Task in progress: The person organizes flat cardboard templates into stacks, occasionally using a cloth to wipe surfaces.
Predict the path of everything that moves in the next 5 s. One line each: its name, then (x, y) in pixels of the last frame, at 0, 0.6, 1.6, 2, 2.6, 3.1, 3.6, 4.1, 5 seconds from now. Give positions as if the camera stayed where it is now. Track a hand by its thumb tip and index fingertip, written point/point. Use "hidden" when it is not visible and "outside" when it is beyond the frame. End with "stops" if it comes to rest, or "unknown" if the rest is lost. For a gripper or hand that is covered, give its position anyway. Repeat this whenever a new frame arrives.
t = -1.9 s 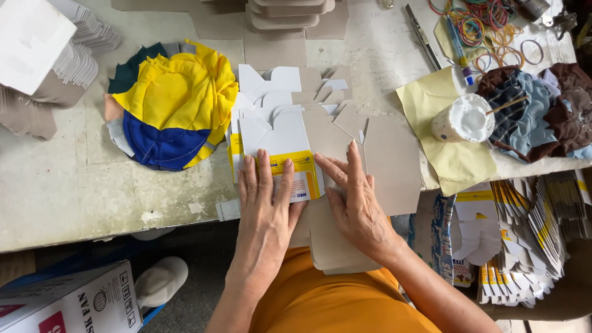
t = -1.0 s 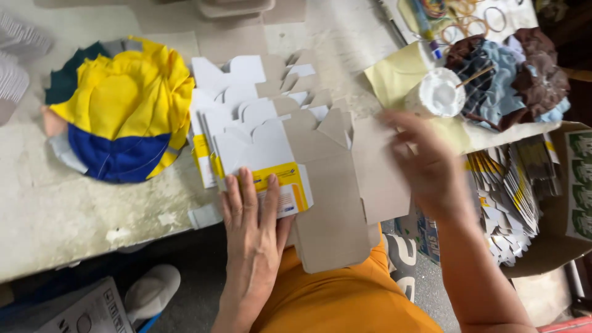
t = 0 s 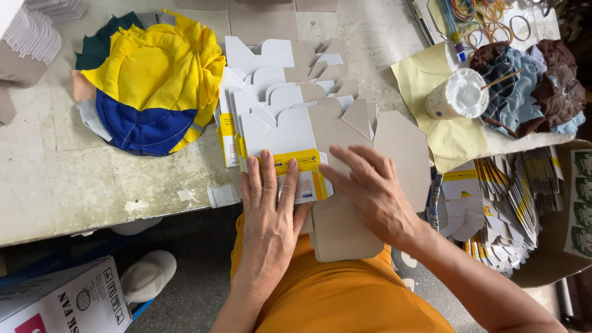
yellow patchwork cloth: (148, 83) (148, 83) (148, 83) (160, 83) (270, 208) (240, 156) (253, 161) (277, 203) (256, 213)
flat cardboard box template: (328, 171) (331, 171) (315, 171) stops
left hand: (311, 205)/(293, 162) (311, 202)/(292, 161) (274, 176)/(271, 135) (170, 98)/(164, 52) (306, 235)/(307, 194) (264, 203)/(278, 161) (293, 199)/(304, 169) (263, 211)/(282, 174) (296, 238)/(301, 211)
right hand: (354, 188)/(325, 168) (385, 200)/(358, 190) (334, 168)/(336, 130) (339, 166)/(338, 126) (336, 167)/(345, 124) (333, 166)/(345, 126) (331, 168)/(335, 128) (329, 170)/(328, 137) (331, 168)/(354, 124)

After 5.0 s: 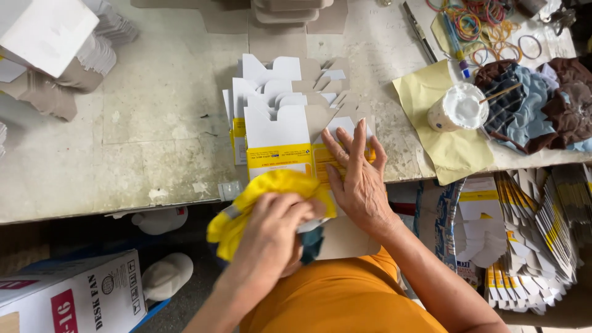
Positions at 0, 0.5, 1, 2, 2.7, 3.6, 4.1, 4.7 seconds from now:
yellow patchwork cloth: (266, 211) (155, 179) stops
flat cardboard box template: hidden hidden outside (290, 160) (320, 169) (332, 178) (337, 177) (327, 174)
left hand: (298, 230)/(302, 203) (323, 185)/(321, 150) (328, 187)/(321, 150) (300, 195)/(298, 190) (303, 191)/(282, 151) (305, 203)/(299, 170) (308, 203)/(300, 167) (315, 202)/(300, 168)
right hand: (333, 168)/(347, 125) (329, 166)/(342, 123) outside (317, 182)/(322, 135) (334, 171)/(355, 127) (461, 127)/(444, 112) (476, 116)/(466, 91) (339, 174)/(326, 161)

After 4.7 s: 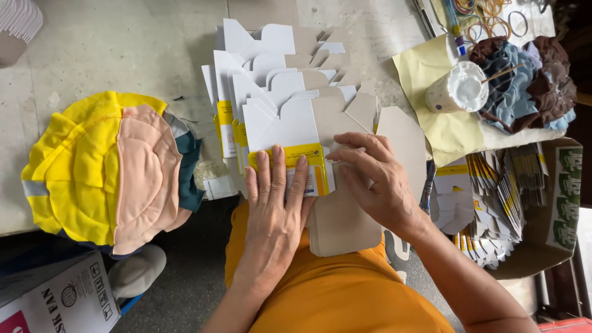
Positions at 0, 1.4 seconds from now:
right hand: (346, 170)/(333, 156) (422, 181)/(420, 165)

